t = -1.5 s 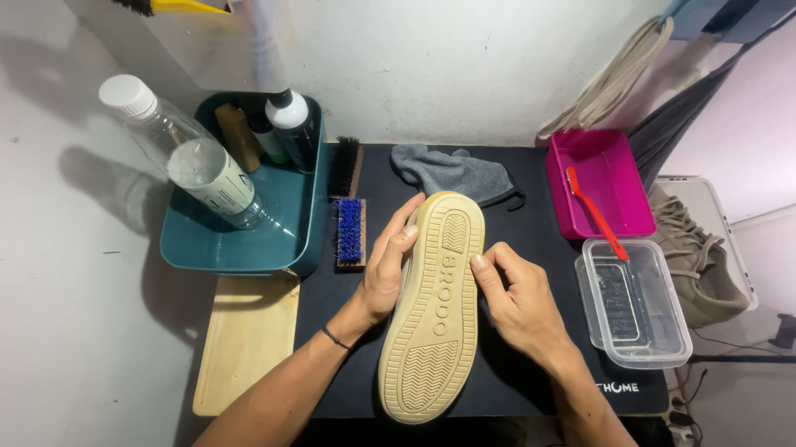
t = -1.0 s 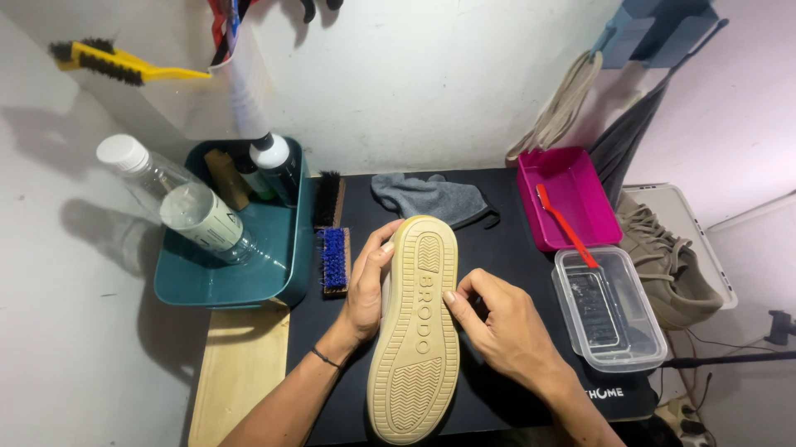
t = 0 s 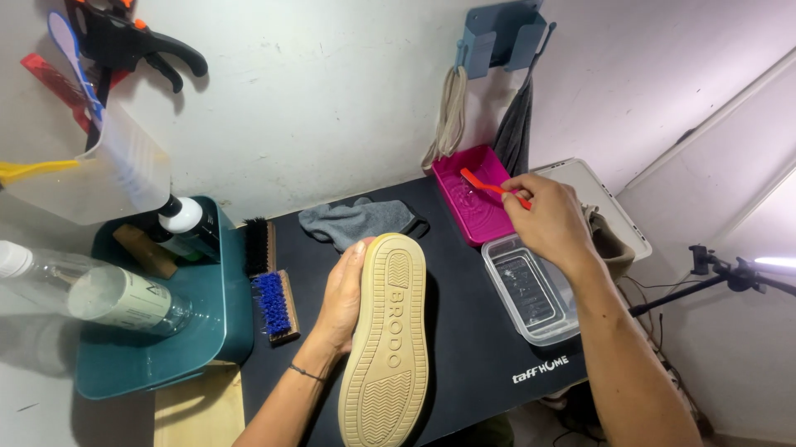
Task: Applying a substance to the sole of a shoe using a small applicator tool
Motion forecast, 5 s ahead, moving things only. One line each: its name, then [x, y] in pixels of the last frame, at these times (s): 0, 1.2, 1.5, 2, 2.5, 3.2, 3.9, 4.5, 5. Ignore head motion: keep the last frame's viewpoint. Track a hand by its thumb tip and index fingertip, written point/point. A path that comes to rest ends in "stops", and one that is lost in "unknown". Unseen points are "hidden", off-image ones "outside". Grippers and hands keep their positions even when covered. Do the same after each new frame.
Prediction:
red toothbrush-style brush: [496, 190] [501, 214] [518, 217] [530, 280] [535, 277] [495, 214] [502, 211] [494, 225] [498, 220]
right hand: [503, 201]/[500, 195] [509, 234]/[507, 219] [532, 240]/[526, 223] [547, 294]/[540, 286] [550, 295]/[545, 280] [500, 220]/[498, 216] [508, 231]/[508, 221] [507, 241]/[503, 229] [511, 239]/[505, 228]

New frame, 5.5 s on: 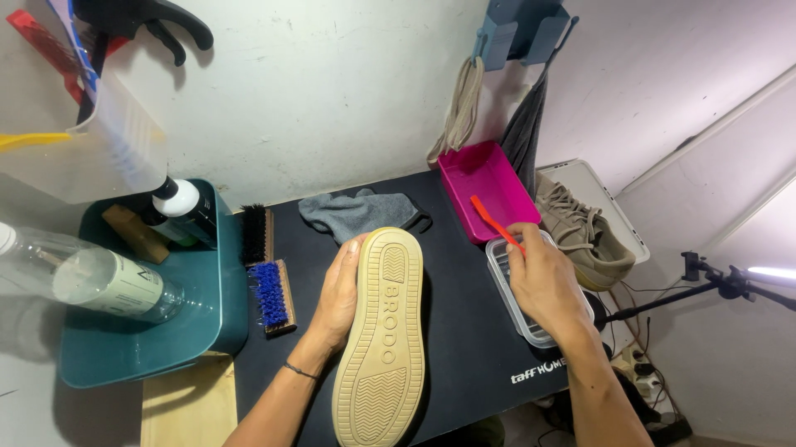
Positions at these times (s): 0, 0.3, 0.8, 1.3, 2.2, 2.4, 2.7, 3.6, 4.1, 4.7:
beige shoe with BRODO sole: [382, 337] [382, 336] [381, 338] [381, 337] [350, 299] [339, 298] [343, 294] [341, 299] [348, 327] [355, 339]
red toothbrush-style brush: [500, 228] [502, 226] [487, 223] [481, 227] stops
yellow brush with black bristles: [31, 140] [31, 140] [31, 140] [31, 140] [31, 140] [31, 140] [31, 140] outside [334, 105] [493, 258]
left hand: [354, 240]/[378, 232] [354, 240]/[378, 232] [354, 241]/[378, 232] [351, 241]/[375, 233] [298, 245]/[324, 239] [294, 247]/[316, 242] [297, 248]/[320, 244] [300, 257]/[319, 243] [299, 250]/[328, 243] [323, 241]/[344, 235]
right hand: [512, 248]/[509, 232] [511, 245]/[508, 231] [489, 233]/[493, 229] [484, 238]/[498, 228] [108, 154]/[99, 155] outside outside outside [279, 124]/[292, 84] [497, 270]/[478, 232]

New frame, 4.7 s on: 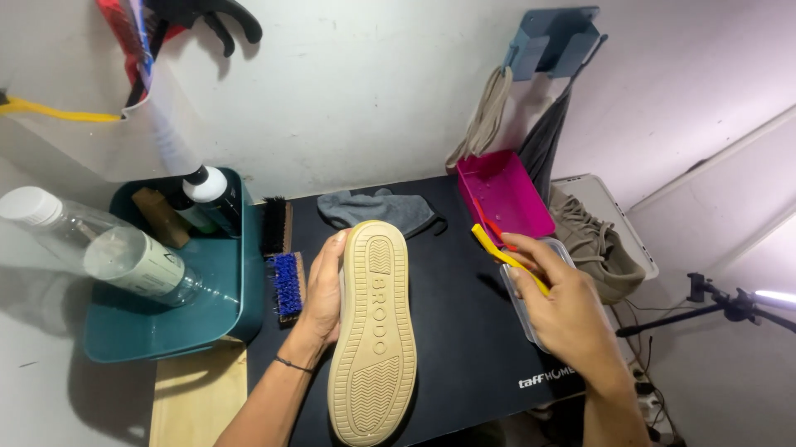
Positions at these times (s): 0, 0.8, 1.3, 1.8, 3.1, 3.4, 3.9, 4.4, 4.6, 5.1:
beige shoe with BRODO sole: [373, 332] [394, 328] [391, 333] [382, 336] [369, 345] stops
yellow brush with black bristles: [511, 261] [537, 290] [556, 286] [573, 286] [401, 295] [406, 282] [415, 265] [423, 260] [407, 279] [409, 274]
left hand: [348, 235]/[366, 230] [378, 232]/[397, 239] [368, 231]/[389, 243] [351, 231]/[386, 258] [359, 238]/[385, 258] [359, 237]/[388, 252] [359, 238]/[387, 255] [358, 238]/[380, 263] [362, 234]/[385, 258] [363, 237]/[382, 264]
right hand: [518, 271]/[501, 234] [553, 301]/[539, 296] [569, 299]/[561, 291] [587, 301]/[580, 281] [366, 310]/[379, 302] [369, 296]/[382, 291] [375, 273]/[388, 270] [381, 264]/[394, 262] [371, 288]/[375, 284] [372, 283]/[377, 282]

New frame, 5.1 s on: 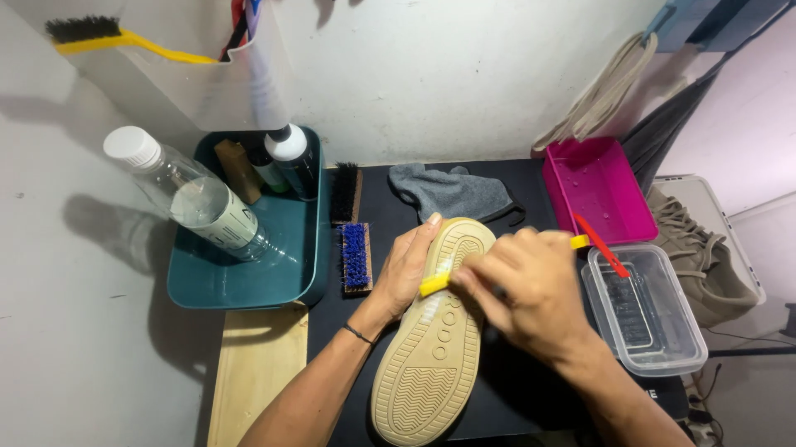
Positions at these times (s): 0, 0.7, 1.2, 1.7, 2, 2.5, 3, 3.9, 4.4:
yellow brush with black bristles: [494, 266] [475, 289] [482, 279] [500, 250] [501, 252] [513, 237] [466, 308] [477, 292] [515, 236]
right hand: [458, 271]/[462, 270] [439, 298]/[447, 296] [447, 288]/[451, 287] [461, 250]/[468, 251] [460, 252]/[467, 250] [475, 234]/[481, 234] [428, 318]/[440, 318] [436, 306]/[449, 298] [479, 234]/[485, 234]

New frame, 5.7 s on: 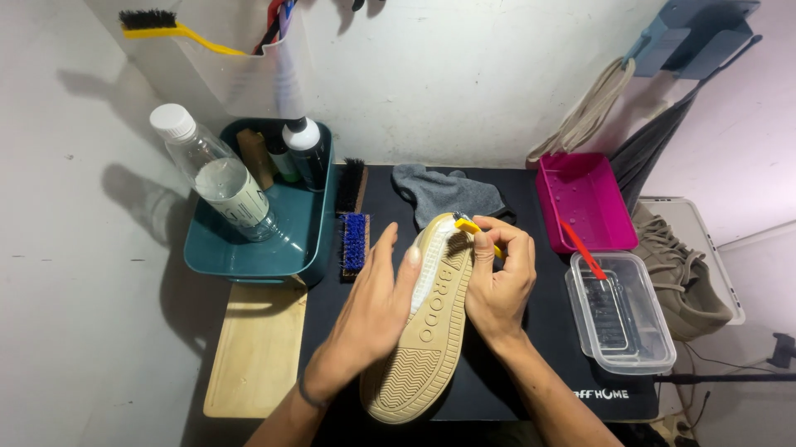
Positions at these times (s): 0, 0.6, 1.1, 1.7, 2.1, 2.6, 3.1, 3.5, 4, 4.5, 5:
yellow brush with black bristles: [486, 241] [482, 262] [493, 248] [478, 273] [483, 269] [467, 284] [459, 299] [468, 292] [456, 308] [485, 268] [484, 255]
left hand: [414, 249]/[393, 224] [426, 389]/[385, 295] [433, 374]/[376, 295] [437, 374]/[377, 300] [437, 374]/[377, 300] [439, 373]/[377, 302] [440, 375]/[376, 300] [440, 377]/[377, 301] [440, 376]/[375, 300] [440, 378]/[375, 302] [438, 379]/[358, 295]
right hand: [482, 229]/[483, 243] [471, 274]/[464, 256] [481, 248]/[475, 237] [452, 271]/[448, 267] [457, 273]/[456, 265] [443, 294]/[441, 279] [433, 311]/[435, 301] [441, 303]/[444, 289] [433, 324]/[431, 311] [460, 267]/[483, 280] [466, 256]/[470, 251]

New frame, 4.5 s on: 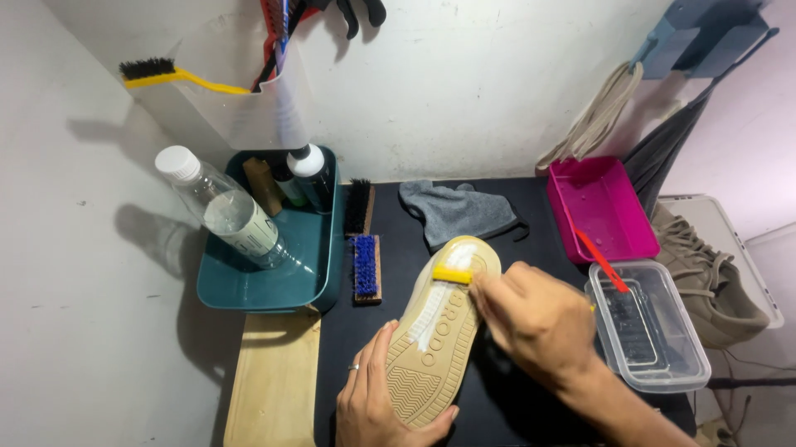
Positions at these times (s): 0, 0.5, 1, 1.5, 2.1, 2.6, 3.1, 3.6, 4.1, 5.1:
yellow brush with black bristles: [498, 287] [496, 273] [477, 296] [482, 295] [486, 291] [472, 320] [474, 315] [466, 329] [475, 307] [481, 256]
left hand: [459, 401]/[387, 326] [456, 402]/[369, 320] [459, 401]/[370, 321] [463, 396]/[374, 323] [460, 395]/[374, 323] [461, 395]/[369, 323] stops
right hand: [471, 287]/[496, 299] [477, 275]/[481, 269] [457, 300]/[470, 302] [461, 300]/[469, 298] [468, 291]/[471, 282] [456, 322]/[455, 308] [455, 320]/[456, 309] [449, 341]/[443, 325] [453, 323]/[445, 315] [483, 264]/[456, 272]

